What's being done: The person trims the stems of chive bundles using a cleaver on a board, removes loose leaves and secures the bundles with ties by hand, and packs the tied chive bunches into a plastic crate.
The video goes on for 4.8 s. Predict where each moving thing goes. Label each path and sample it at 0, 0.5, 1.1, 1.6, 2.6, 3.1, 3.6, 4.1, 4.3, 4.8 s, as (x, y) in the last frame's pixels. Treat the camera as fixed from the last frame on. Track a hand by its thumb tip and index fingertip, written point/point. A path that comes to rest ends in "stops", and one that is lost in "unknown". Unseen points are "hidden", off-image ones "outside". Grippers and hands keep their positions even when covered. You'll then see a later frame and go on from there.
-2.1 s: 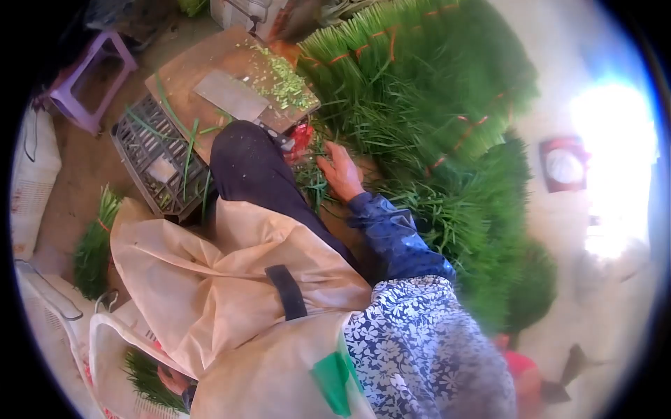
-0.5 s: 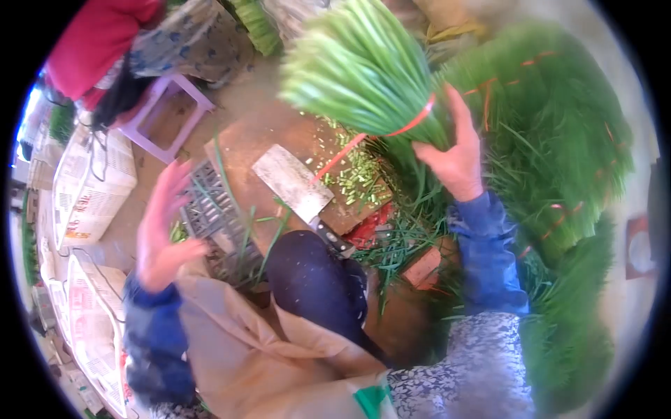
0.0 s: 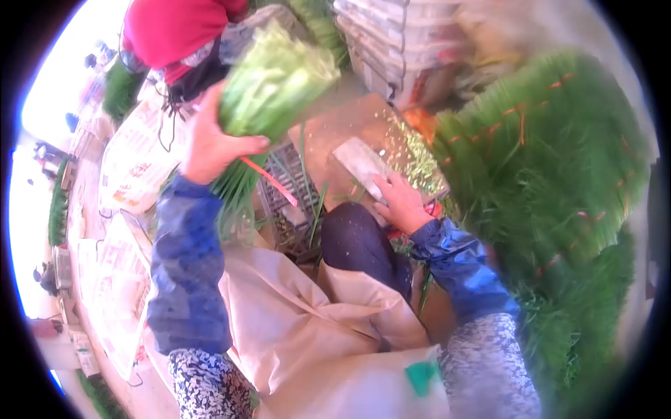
chive bundle with red tie: (262, 110) (327, 186) (342, 182) (338, 180) (347, 180) (331, 184) (338, 190) (334, 200) (335, 200) (324, 203)
steel cleaver with black handle: (366, 170) (413, 178) (448, 264) (418, 276) (456, 206) (386, 159) (400, 162) (390, 152) (383, 151) (389, 174)
left hand: (263, 140)/(246, 91) (327, 198)/(321, 149) (342, 195)/(339, 151) (335, 189)/(336, 149) (354, 194)/(339, 140) (356, 190)/(339, 155) (369, 195)/(353, 169) (367, 192)/(357, 176) (366, 192)/(357, 177) (371, 199)/(358, 176)
right hand: (378, 203)/(374, 174) (427, 224)/(435, 199) (436, 294)/(451, 277) (427, 302)/(436, 288) (453, 247)/(453, 242) (402, 191)/(404, 184) (418, 187)/(423, 188) (404, 177)/(411, 184) (398, 178)/(403, 185) (410, 199)/(413, 201)

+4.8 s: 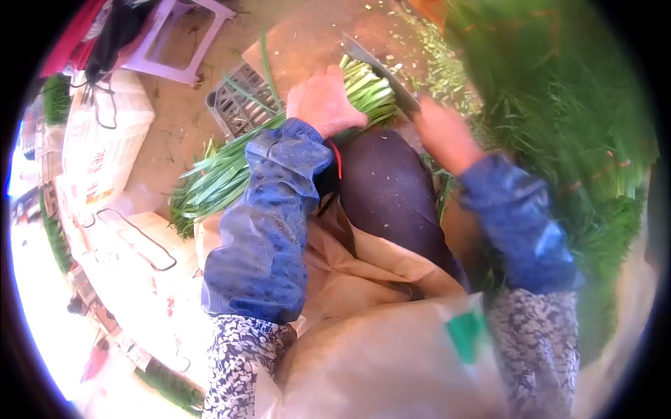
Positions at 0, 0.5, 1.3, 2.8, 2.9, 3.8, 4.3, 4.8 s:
chive bundle with red tie: (294, 131) (339, 106) (344, 108) (357, 107) (361, 103) (353, 106) (331, 92) (135, 150)
steel cleaver with black handle: (380, 71) (402, 55) (426, 75) (448, 75) (443, 73) (421, 78) (526, 113) (498, 143)
left hand: (359, 114)/(335, 83) (354, 111)/(344, 76) (358, 120)/(333, 77) (361, 133)/(326, 63) (362, 134)/(334, 62) (352, 130)/(336, 71) (330, 119)/(303, 58) (68, 152)/(33, 150)
right hand: (415, 108)/(418, 109) (420, 89)/(425, 92) (434, 107)/(432, 109) (454, 116)/(456, 117) (449, 117)/(453, 118) (419, 103)/(423, 101) (500, 158)/(507, 148) (481, 182)/(491, 163)

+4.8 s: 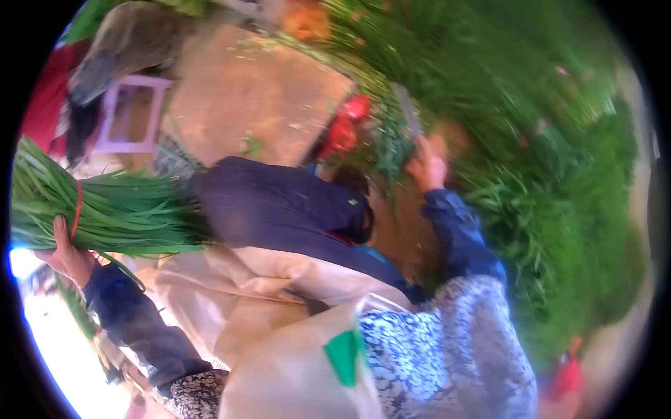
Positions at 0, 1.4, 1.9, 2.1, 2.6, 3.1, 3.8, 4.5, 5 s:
chive bundle with red tie: (100, 209) (66, 284) (217, 312) (225, 296) (246, 269) (212, 260) (221, 275) (219, 265) (206, 271)
steel cleaver with black handle: (408, 111) hidden (249, 105) stops
left hand: (60, 214)/(40, 215) (82, 310)/(72, 274) (227, 397)/(224, 379) (178, 369)/(159, 335) (221, 273)/(195, 214) (181, 268)/(150, 219) (197, 270)/(157, 222) (206, 253)/(173, 199) (187, 272)/(146, 223)
right hand: (418, 160)/(420, 137) (102, 297)/(40, 282) (269, 325)/(235, 326) (283, 329)/(264, 331) (282, 340)/(264, 342) (270, 307)/(241, 289) (238, 252)/(232, 242) (245, 301)/(218, 275) (253, 308)/(221, 284)

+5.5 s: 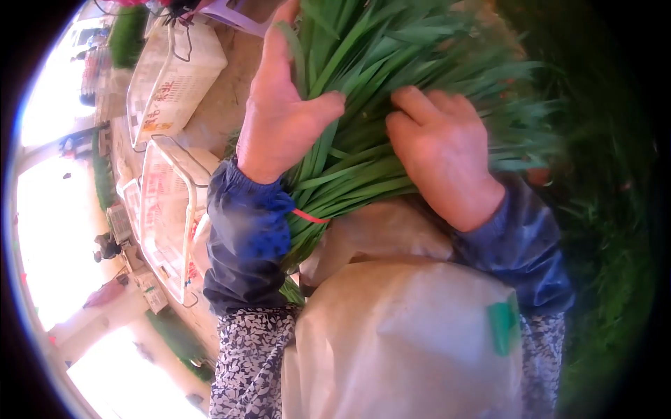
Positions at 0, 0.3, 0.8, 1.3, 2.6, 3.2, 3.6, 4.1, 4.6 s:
chive bundle with red tie: (362, 120) (367, 122) (369, 130) (373, 106) (365, 86) (433, 130) (410, 111) (413, 103) (356, 114)
left hand: (339, 90)/(300, 3) (348, 97)/outside (360, 98)/outside (353, 91)/outside (299, 89)/(247, 23) (337, 194)/(290, 48) (319, 209)/(310, 93) (336, 159)/(358, 61) (307, 174)/(284, 89)
right hand: (401, 125)/(400, 119) (397, 118)/(405, 111) (373, 118)/(379, 108) (372, 114)/(382, 103) (377, 196)/(388, 122) (417, 234)/(411, 171) (429, 171)/(423, 127) (515, 188)/(520, 170) (439, 143)/(439, 130)

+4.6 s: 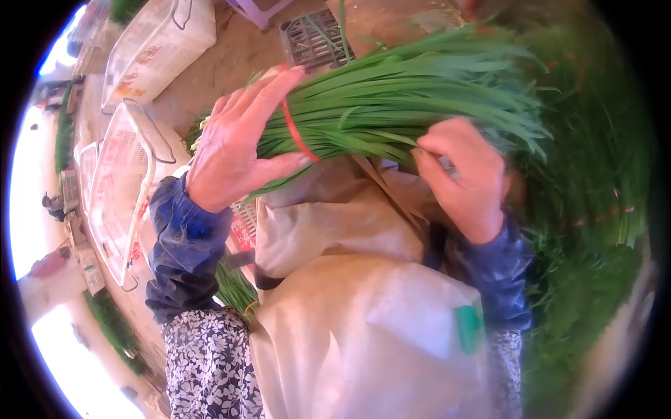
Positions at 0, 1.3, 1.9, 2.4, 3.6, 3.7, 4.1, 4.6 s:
chive bundle with red tie: (362, 113) (355, 115) (389, 107) (390, 119) (357, 131) (361, 131) (370, 123) (354, 121)
left hand: (297, 161)/(303, 73) (312, 168)/(319, 95) (305, 158)/(314, 98) (307, 173)/(326, 122) (295, 191)/(314, 109) (301, 187)/(324, 110) (290, 164)/(304, 126) (280, 172)/(281, 162)
right hand: (426, 154)/(431, 143) (393, 172)/(375, 140) (312, 165)/(308, 151) (316, 248)/(318, 242) (435, 186)/(437, 177) (473, 204)/(473, 197) (392, 181)/(371, 166) (387, 156)/(365, 144)

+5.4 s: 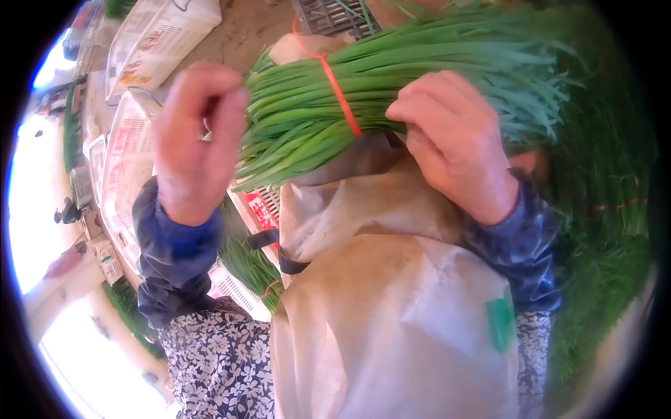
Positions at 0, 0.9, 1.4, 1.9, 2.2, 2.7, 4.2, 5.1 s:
chive bundle with red tie: (388, 89) (429, 51) (429, 55) (442, 89) (434, 76) (401, 86) (361, 86) (374, 80)
left hand: (232, 98)/(241, 93) (376, 38)/(437, 24) (378, 65)/(418, 41) (408, 99)/(422, 68) (396, 128)/(421, 109) (349, 140)/(375, 113) (346, 37)/(349, 29) (346, 135)/(318, 36)
right hand: (423, 123)/(401, 109) (420, 129)/(408, 81) (448, 120)/(441, 77) (470, 169)/(465, 142) (469, 146)/(456, 105) (470, 108)/(474, 84) (384, 54)/(368, 34) outside

